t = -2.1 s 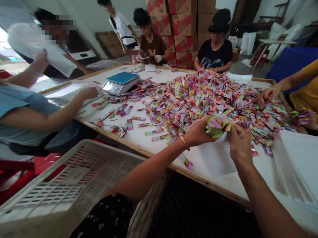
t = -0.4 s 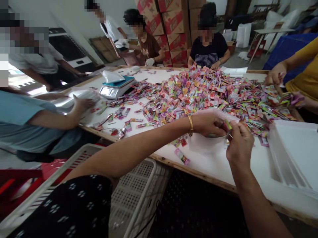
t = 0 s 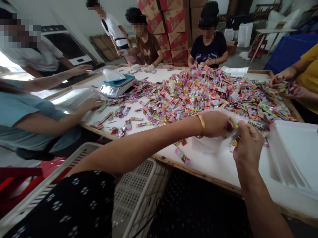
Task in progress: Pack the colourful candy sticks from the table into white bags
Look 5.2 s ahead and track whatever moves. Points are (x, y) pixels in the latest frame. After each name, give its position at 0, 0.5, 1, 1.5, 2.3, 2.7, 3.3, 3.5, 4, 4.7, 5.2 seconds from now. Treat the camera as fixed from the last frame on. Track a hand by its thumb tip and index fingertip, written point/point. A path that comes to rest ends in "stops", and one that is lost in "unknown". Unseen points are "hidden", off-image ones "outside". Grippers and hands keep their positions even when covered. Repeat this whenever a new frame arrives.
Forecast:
white bag: (211, 138) (207, 137) (245, 178) (246, 179) (249, 177) stops
bunch of red and pink candy sticks: hidden hidden hidden hidden hidden (186, 135) (191, 137) (193, 137) (187, 137) (180, 138) (178, 137)
right hand: (239, 122)/(236, 130) (237, 125)/(236, 140) (233, 135)/(233, 137) (223, 139)/(224, 137) (206, 134)/(208, 137) unknown

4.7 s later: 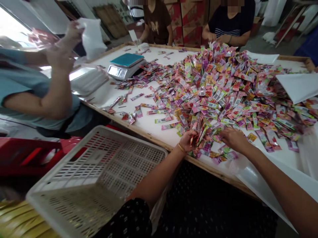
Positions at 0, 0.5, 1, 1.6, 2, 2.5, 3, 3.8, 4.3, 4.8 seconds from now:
bunch of red and pink candy sticks: (197, 131) (194, 130) (194, 129) (193, 130) (191, 130) (191, 130) (192, 128) (197, 130) (196, 131) (223, 133)
left hand: (197, 134)/(209, 135) (194, 131)/(204, 128) (194, 131)/(202, 128) (193, 130)/(202, 126) (191, 129)/(200, 124) (191, 128)/(200, 122) (192, 128)/(199, 125) (197, 131)/(206, 130) (197, 131)/(204, 129) (230, 138)/(227, 133)
right hand: (222, 138)/(221, 138) (220, 134)/(222, 132) (229, 124)/(227, 122) (212, 135)/(209, 132) (211, 141)/(207, 140) (216, 127)/(215, 133) (213, 136)/(214, 133) (225, 148)/(223, 144) (225, 156)/(222, 152) unknown

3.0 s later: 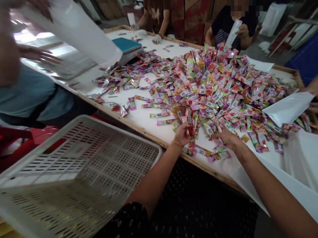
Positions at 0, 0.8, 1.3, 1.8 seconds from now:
bunch of red and pink candy sticks: (190, 127) (195, 129) (194, 130) (221, 134)
left hand: (190, 127)/(198, 124) (195, 130)/(204, 130) (195, 130)/(203, 128) (227, 139)/(225, 134)
right hand: (210, 136)/(211, 133) (221, 148)/(220, 144) (219, 156)/(217, 152) unknown

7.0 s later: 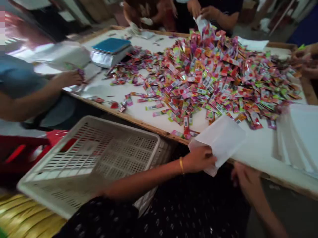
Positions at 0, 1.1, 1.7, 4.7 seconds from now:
white bag: (219, 141) (233, 157) (233, 152) (148, 32)
left hand: (217, 159)/(218, 160) (166, 161)/(167, 165) (211, 166)/(215, 166) (210, 131)/(210, 121)
right hand: (237, 163)/(235, 178) (255, 188)/(252, 193) (247, 181)/(237, 170) (261, 122)/(265, 115)

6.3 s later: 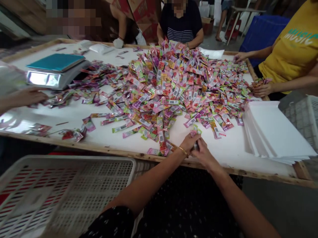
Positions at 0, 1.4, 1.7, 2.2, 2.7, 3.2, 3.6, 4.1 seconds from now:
bunch of purple and green candy sticks: (195, 138) (165, 129) (166, 131) (175, 139) (194, 130) (176, 133) (182, 134) (184, 137)
small bunch of purple candy sticks: hidden (192, 125) (180, 130) (196, 135) hidden hidden hidden hidden
left hand: (203, 134)/(198, 137) (174, 127)/(172, 130) (173, 127)/(170, 130) (182, 133)/(180, 136) (202, 128)/(197, 124) (181, 125)/(182, 127) (189, 129)/(189, 130) (187, 132)/(189, 133)

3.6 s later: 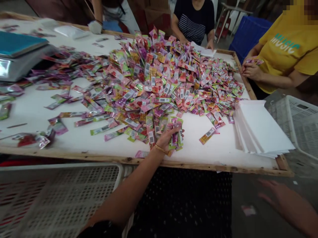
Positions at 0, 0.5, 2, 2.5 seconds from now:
right hand: (255, 190)/(252, 183) (218, 133)/(217, 131) (216, 110)/(219, 110) (217, 124)/(216, 119)

